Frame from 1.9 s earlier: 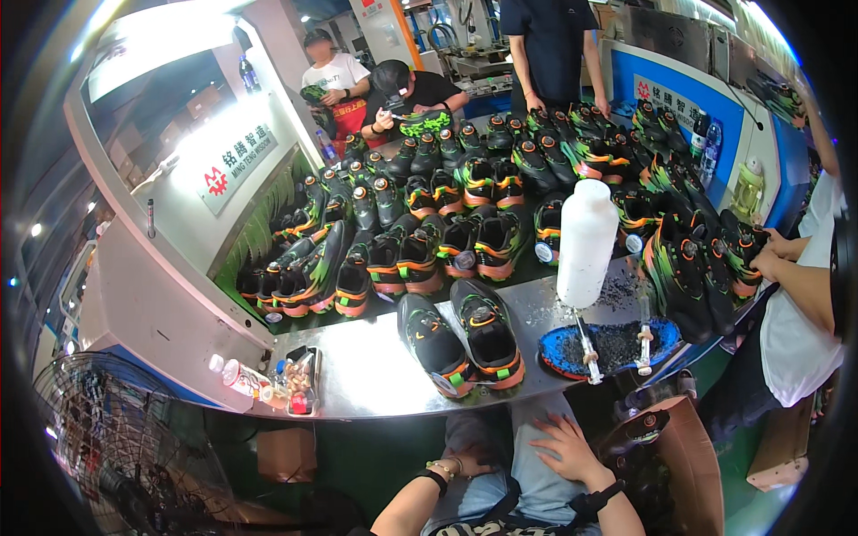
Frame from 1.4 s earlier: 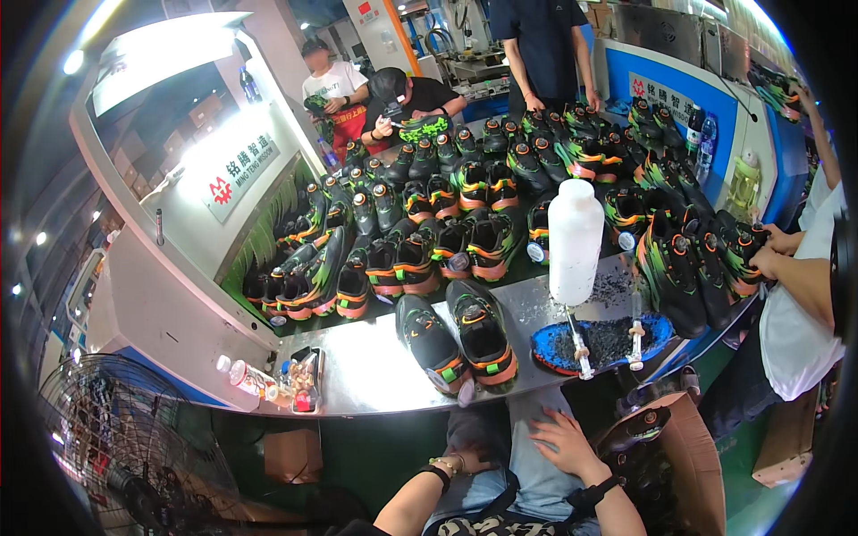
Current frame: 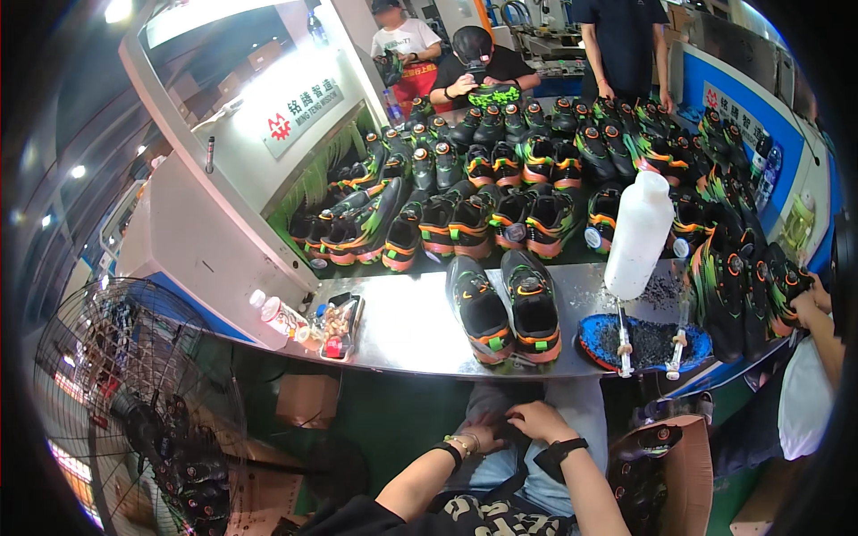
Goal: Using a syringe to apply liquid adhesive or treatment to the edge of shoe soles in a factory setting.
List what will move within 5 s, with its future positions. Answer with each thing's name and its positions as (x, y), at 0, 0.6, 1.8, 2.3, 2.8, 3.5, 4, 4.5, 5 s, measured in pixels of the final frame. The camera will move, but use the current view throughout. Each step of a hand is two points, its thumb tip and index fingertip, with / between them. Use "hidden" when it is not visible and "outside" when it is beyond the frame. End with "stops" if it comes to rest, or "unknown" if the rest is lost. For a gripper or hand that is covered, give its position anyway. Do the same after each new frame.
black sneaker with green and orange trim: (531, 306) (531, 306) (531, 306) (531, 306) (531, 306) (531, 306) (531, 306) (529, 280) (531, 283)
left hand: (504, 444)/(501, 423) (506, 444)/(505, 428) (508, 441)/(510, 428) (412, 411)/(430, 355) (475, 453)/(449, 375) (402, 429)/(409, 411) (456, 336)/(456, 304) (464, 339)/(451, 306) (457, 333)/(443, 306)
right hand: (510, 421)/(508, 413) (517, 415)/(514, 410) (507, 421)/(504, 416) (450, 390)/(415, 363) (494, 341)/(434, 319) (424, 416)/(412, 392) (497, 319)/(533, 325) (510, 318)/(519, 309) (512, 320)/(528, 317)

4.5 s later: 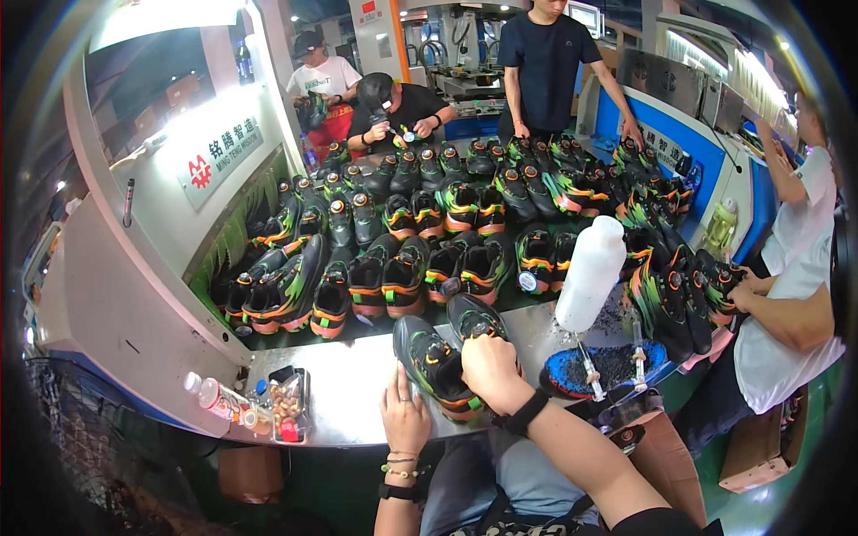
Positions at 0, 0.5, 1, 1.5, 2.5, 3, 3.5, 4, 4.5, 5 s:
black sneaker with green and orange trim: (434, 367) (438, 356) (434, 365) (434, 366) (438, 365) (428, 363) (429, 368) (432, 366) (357, 394) (574, 131)
black sneaker with green and orange trim: (480, 330) (474, 328) (467, 336) (466, 336) (467, 339) (456, 341) (457, 342) (459, 336) (372, 307) (527, 206)
left hand: (419, 398)/(400, 368) (410, 393)/(391, 368) (407, 395)/(396, 371) (411, 398)/(411, 385) (414, 398)/(413, 386) (405, 399)/(402, 388) (405, 400)/(403, 388) (409, 397)/(405, 385) (411, 398)/(405, 377) (408, 396)/(404, 371)
right hand: (467, 370)/(475, 360) (471, 372)/(485, 366) (468, 381)/(487, 379) (468, 380)/(485, 379) (470, 381)/(488, 381) (462, 382)/(476, 382) (467, 384)/(480, 382) (473, 387)/(487, 385) (456, 400)/(476, 377) (633, 96)/(624, 72)

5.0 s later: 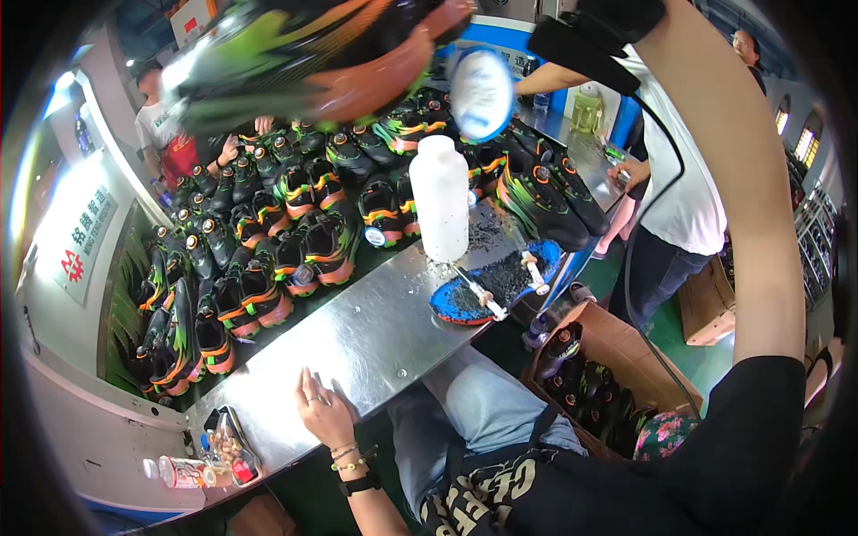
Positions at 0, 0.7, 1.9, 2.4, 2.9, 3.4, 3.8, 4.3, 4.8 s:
black sneaker with green and orange trim: (315, 64) (443, 64) (534, 114) hidden hidden hidden hidden hidden hidden
black sneaker with green and orange trim: (350, 138) (461, 24) (552, 99) hidden hidden hidden hidden hidden hidden
black sneaker with green and orange trim: hidden hidden hidden hidden (610, 398) (580, 385) (587, 375) (581, 365) (571, 376)
left hand: (322, 392)/(305, 370) (330, 398)/(316, 376) (322, 398)/(324, 381) (314, 390)/(312, 379) (354, 407)/(341, 377) (327, 422)/(340, 376) (331, 425)/(350, 377) stops
right hand: outside (489, 35)/(509, 29) (554, 99)/(561, 96) (611, 137)/(607, 146) (602, 402)/(597, 402) (568, 397)/(586, 390) (572, 392)/(586, 381) (560, 381)/(565, 371) (575, 384)/(587, 348)

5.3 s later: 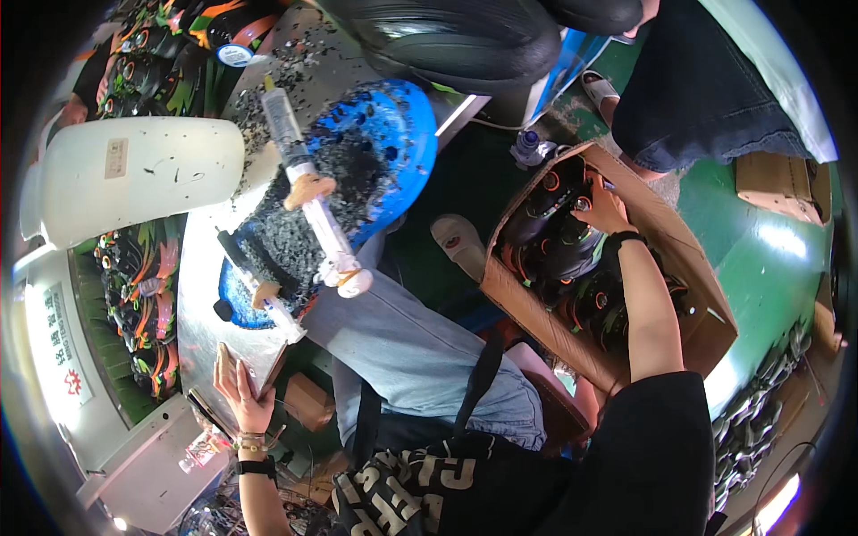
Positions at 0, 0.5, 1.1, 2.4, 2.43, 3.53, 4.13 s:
black sneaker with green and orange trim: (570, 234) (574, 249) (655, 426) (185, 433) (186, 432) (180, 423) (193, 403)
black sneaker with green and orange trim: (544, 197) (545, 216) (664, 374) (198, 297) stops
clear syringe with yellow needle: (310, 189) (310, 189) (310, 189) (310, 189) (310, 189) (360, 193) (335, 339)
left hand: (265, 388)/(237, 360) (268, 381)/(249, 356) (270, 372)/(254, 351) (233, 427)/(183, 422) (235, 427)/(184, 420) (212, 385)/(200, 385) (230, 368)/(225, 361)
right hand: (576, 213)/(583, 169) (578, 223)/(581, 182) (702, 444)/(751, 397) (200, 414)/(186, 412) (208, 414)/(194, 413) (341, 238)/(331, 183) (327, 401)/(406, 367)

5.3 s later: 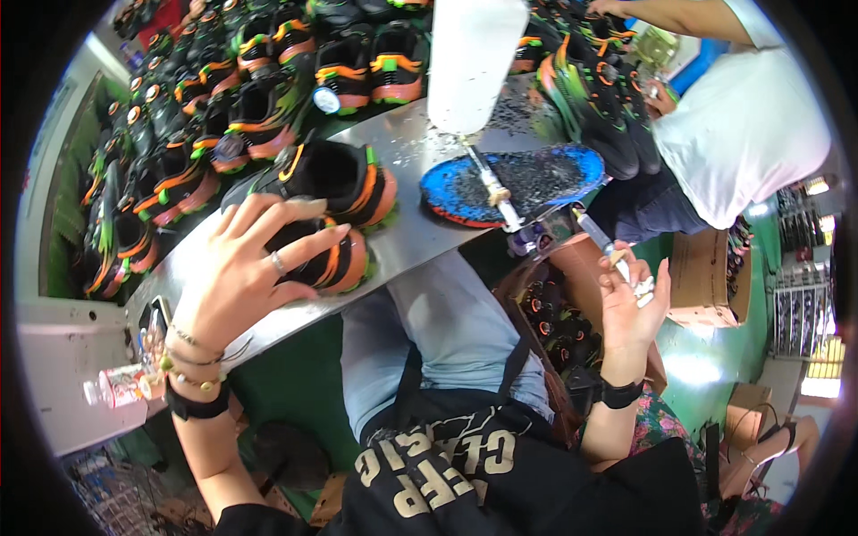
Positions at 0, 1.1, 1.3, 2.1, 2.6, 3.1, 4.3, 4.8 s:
black sneaker with green and orange trim: (295, 259) (289, 305) (293, 302) (299, 317) (299, 313) (301, 297) (313, 287) (310, 293)
clear syringe with yellow needle: (610, 251) (589, 256) (479, 304) (465, 309) (467, 317) (465, 319) (394, 277) (380, 286)
left hand: (306, 299)/(342, 228) (348, 321)/(374, 299) (353, 326)/(374, 303) (376, 340)/(382, 318) (370, 340)/(381, 318) (349, 326)/(368, 302) (307, 257)/(259, 213) (298, 254)/(255, 210)
right hand: (666, 259)/(640, 286) (675, 279)/(610, 323) (633, 283)/(534, 372) (593, 246)/(502, 359) (598, 265)/(507, 373) (583, 265)/(519, 368) (497, 261)/(443, 343) (425, 333)/(441, 350)

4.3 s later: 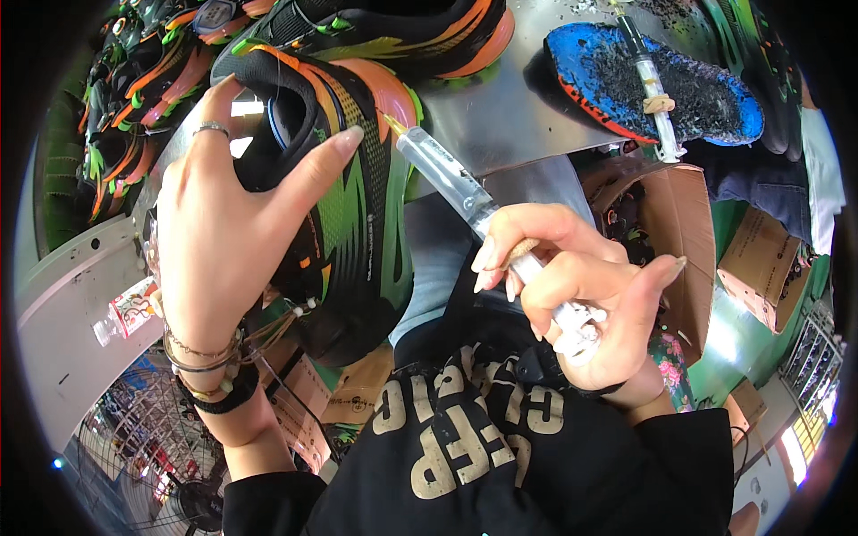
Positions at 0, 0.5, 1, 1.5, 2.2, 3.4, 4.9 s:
black sneaker with green and orange trim: (335, 194) (331, 203) (321, 205) (306, 209) (323, 217) (355, 237) (317, 145)
clear syringe with yellow needle: (485, 221) (468, 238) (454, 240) (486, 113) (444, 233) (462, 418) (787, 263)
left hand: (325, 148)/(244, 86) (309, 145)/(242, 83) (296, 147)/(241, 94) (274, 145)/(248, 98) (291, 145)/(241, 110) (308, 152)/(213, 128) (517, 265)/(524, 231)
right hand: (684, 262)/(538, 333) (520, 331)/(533, 345) (643, 301)/(535, 351) (649, 12)/(639, 168) (727, 297)/(529, 354) (569, 518)/(520, 464) unknown

